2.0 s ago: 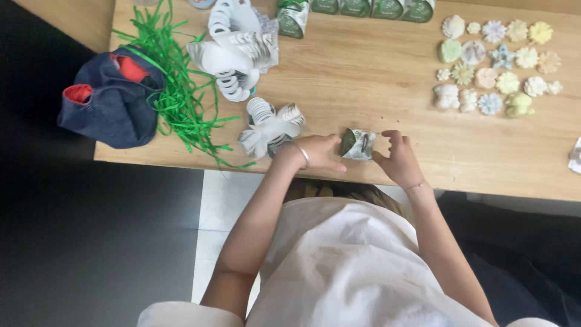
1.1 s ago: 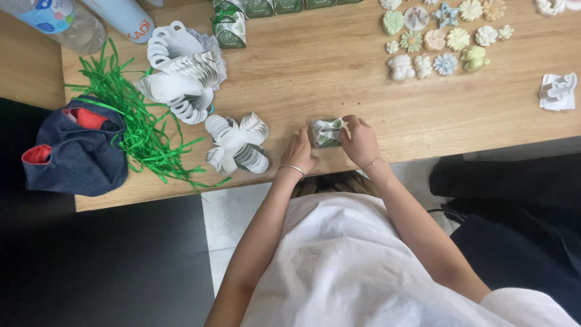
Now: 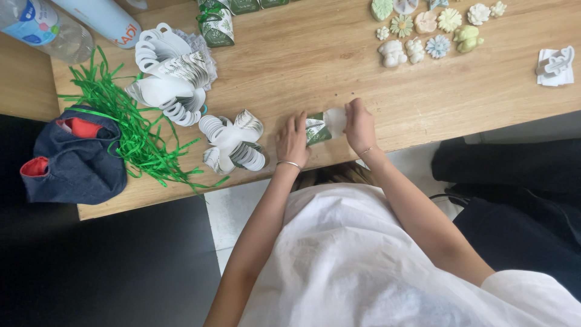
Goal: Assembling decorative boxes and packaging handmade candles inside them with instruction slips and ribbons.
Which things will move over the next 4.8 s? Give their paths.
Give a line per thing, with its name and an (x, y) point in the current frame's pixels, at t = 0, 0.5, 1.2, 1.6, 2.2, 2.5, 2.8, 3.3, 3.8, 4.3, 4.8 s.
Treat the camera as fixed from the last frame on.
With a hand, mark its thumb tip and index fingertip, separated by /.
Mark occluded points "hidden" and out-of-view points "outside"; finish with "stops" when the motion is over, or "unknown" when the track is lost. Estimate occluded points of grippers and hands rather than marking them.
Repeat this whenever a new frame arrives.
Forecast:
green and white leaf-print gift box: (320, 127) (320, 127) (322, 129) (319, 127) (326, 134) (320, 134) (314, 127) (284, 136) (260, 77) (230, 156) (222, 146)
clear plastic bag with instruction slip: hidden hidden hidden hidden (323, 130) (332, 119) (338, 110) (306, 110) (268, 127) (236, 142) (227, 132)
small yellow flower candle: hidden hidden hidden hidden (325, 133) (334, 122) hidden hidden hidden hidden (227, 139)
left hand: (309, 148)/(306, 111) (325, 134)/(319, 116) (318, 127)/(317, 113) (316, 137)/(298, 131) (319, 143)/(313, 142) (297, 144)/(298, 134) (272, 141)/(280, 129) (230, 164)/(229, 148) (213, 159)/(205, 151) (235, 161)/(224, 150) (208, 160)/(191, 155)
right hand: (345, 106)/(349, 107) (336, 123)/(335, 121) (328, 125)/(331, 125) (327, 127)/(325, 122) (324, 158)/(321, 120) (331, 130)/(332, 118) (338, 114)/(335, 109) (308, 112)/(303, 105) (252, 108)/(246, 95) (241, 143)/(221, 135) (242, 134)/(229, 125)

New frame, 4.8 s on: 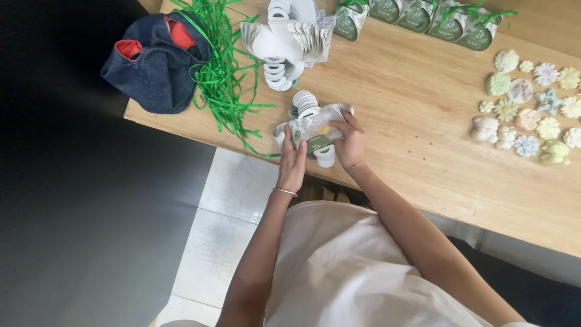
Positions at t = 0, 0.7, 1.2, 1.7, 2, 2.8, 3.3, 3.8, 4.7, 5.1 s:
green and white leaf-print gift box: (310, 133) (312, 134) (313, 135) (312, 134) (321, 137) stops
clear plastic bag with instruction slip: (328, 124) (324, 141) (326, 140) (344, 126) (414, 119) (434, 141) (424, 144) (460, 131) (430, 148) (432, 160)
small yellow flower candle: (323, 130) hidden hidden hidden hidden (430, 137) (420, 145) (462, 125) hidden hidden
left hand: (304, 140)/(285, 125) (310, 152)/(284, 122) (312, 160)/(318, 131) (333, 157)/(330, 150) (382, 134)/(391, 124) (431, 129)/(433, 117) (402, 117)/(413, 123) (407, 122)/(401, 111) (418, 146)/(432, 140) (418, 161)/(431, 151)
right hand: (338, 134)/(334, 120) (334, 140)/(333, 143) (329, 141)/(329, 140) (357, 129)/(350, 127) (411, 138)/(419, 142) (456, 150)/(472, 125) (459, 154)/(464, 142) (478, 150)/(485, 146) (427, 161)/(453, 134) (443, 167)/(455, 146)

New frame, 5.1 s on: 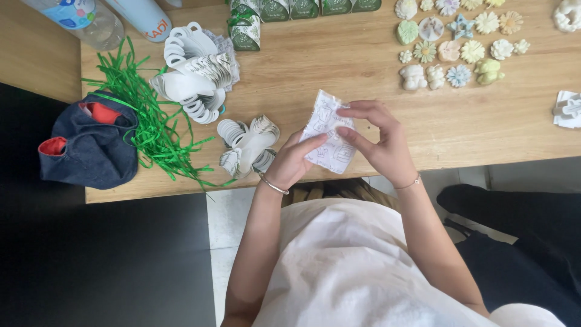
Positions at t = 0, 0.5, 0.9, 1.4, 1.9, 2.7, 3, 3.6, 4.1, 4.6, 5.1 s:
clear plastic bag with instruction slip: (331, 132) (318, 142) (309, 142) (316, 135) (321, 126) (319, 141) (272, 161) (290, 184) (329, 183) (338, 175) (343, 173)
small yellow flower candle: hidden hidden hidden hidden (318, 127) (327, 135) (364, 111) (366, 114) (348, 122) (348, 120) (354, 120)
left hand: (323, 137)/(334, 123) (330, 139)/(327, 128) (322, 141)/(317, 129) (320, 149)/(315, 134) (316, 132)/(315, 120) (313, 136)/(303, 123) (253, 144)/(264, 131) (288, 147)/(323, 152) (349, 149)/(346, 101) (350, 136)/(341, 93) (351, 136)/(346, 100)
right hand: (339, 135)/(339, 113) (329, 128)/(330, 122) (324, 131)/(323, 125) (353, 115)/(346, 122) (348, 129)/(342, 122) (327, 151)/(329, 126) (359, 122)/(368, 94) (359, 122)/(375, 103) (341, 137)/(357, 120) (356, 134)/(362, 112) (371, 128)/(372, 109)

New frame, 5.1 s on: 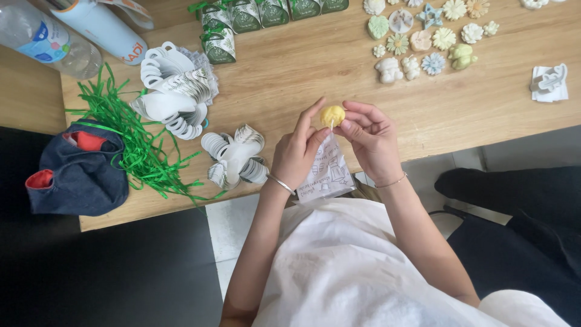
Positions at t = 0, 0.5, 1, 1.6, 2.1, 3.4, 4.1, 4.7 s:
clear plastic bag with instruction slip: (324, 170) (326, 171) (333, 168) (325, 151) (329, 108) (287, 190) (267, 192) (243, 118)
small yellow flower candle: (332, 116) (337, 118) (364, 111) (478, 29) (469, 51) stops
left hand: (328, 132)/(319, 97) (335, 133)/(335, 99) (347, 136)/(345, 115) (331, 131)/(324, 120) (328, 102)/(320, 104) (275, 163)/(266, 140) (246, 179)/(245, 165) (237, 161)/(246, 139)
right hand: (347, 122)/(346, 103) (353, 122)/(350, 103) (372, 118)/(372, 98) (476, 28)/(492, 21) (505, 37)/(513, 36) (288, 172)/(273, 146) (279, 168)/(272, 164) (265, 125)/(253, 105)

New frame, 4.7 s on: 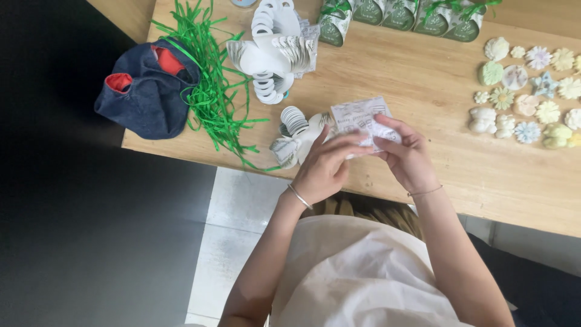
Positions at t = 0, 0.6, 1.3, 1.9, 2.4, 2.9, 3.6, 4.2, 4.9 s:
clear plastic bag with instruction slip: (365, 126) (337, 38) (306, 41) (313, 48) (319, 53) stops
green and white leaf-print gift box: (334, 27) (334, 27) (334, 27) (345, 33) (385, 100) (387, 165) (395, 164) stops
green satin ribbon: (336, 8) (336, 8) (336, 8) (352, 19) (394, 89) (397, 158) (400, 167) (394, 171) (396, 171)
left hand: (344, 164)/(370, 150) (302, 56)/(268, 30) (299, 57)/(276, 31) (340, 21)/(351, 2) (388, 104)/(394, 83) (402, 173)/(396, 155) (403, 158)/(399, 164) (385, 186)/(398, 146) (396, 180)/(407, 155)
right hand: (382, 141)/(379, 118) (342, 58)/(347, 21) (304, 81)/(305, 52) (401, 151)/(400, 142) (405, 166)/(404, 157) (411, 173)/(423, 152) (386, 179)/(409, 156) (404, 173)/(419, 166) (399, 166)/(408, 162)

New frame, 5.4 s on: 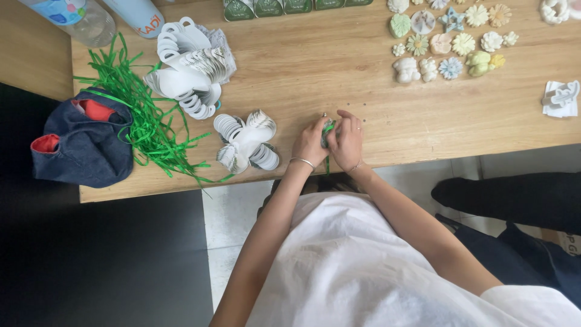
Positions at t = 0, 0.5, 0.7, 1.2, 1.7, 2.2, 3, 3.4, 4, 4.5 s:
green and white leaf-print gift box: (328, 133) (325, 131) (326, 131) (328, 130) (325, 134) (326, 134) (320, 142) (307, 127) (285, 131) (285, 131)
green satin ribbon: (328, 134) (327, 134) (327, 133) (330, 149) (325, 137) (329, 132) (339, 113) (381, 87) (252, 128) hidden
left hand: (332, 145)/(328, 118) (333, 145)/(327, 116) (333, 146)/(327, 116) (329, 138)/(328, 114) (332, 153)/(326, 116) (338, 154)/(328, 112) (324, 144)/(317, 130) (331, 139)/(296, 102) (170, 135)/(188, 143) unknown
right hand: (331, 130)/(338, 124) (332, 139)/(339, 130) (332, 134)/(337, 127) (323, 139)/(328, 136) (336, 131)/(341, 132) (333, 129)/(335, 122) (369, 104)/(367, 105) (381, 95)/(374, 98) (322, 122)/(323, 126) (324, 119)/(320, 123)

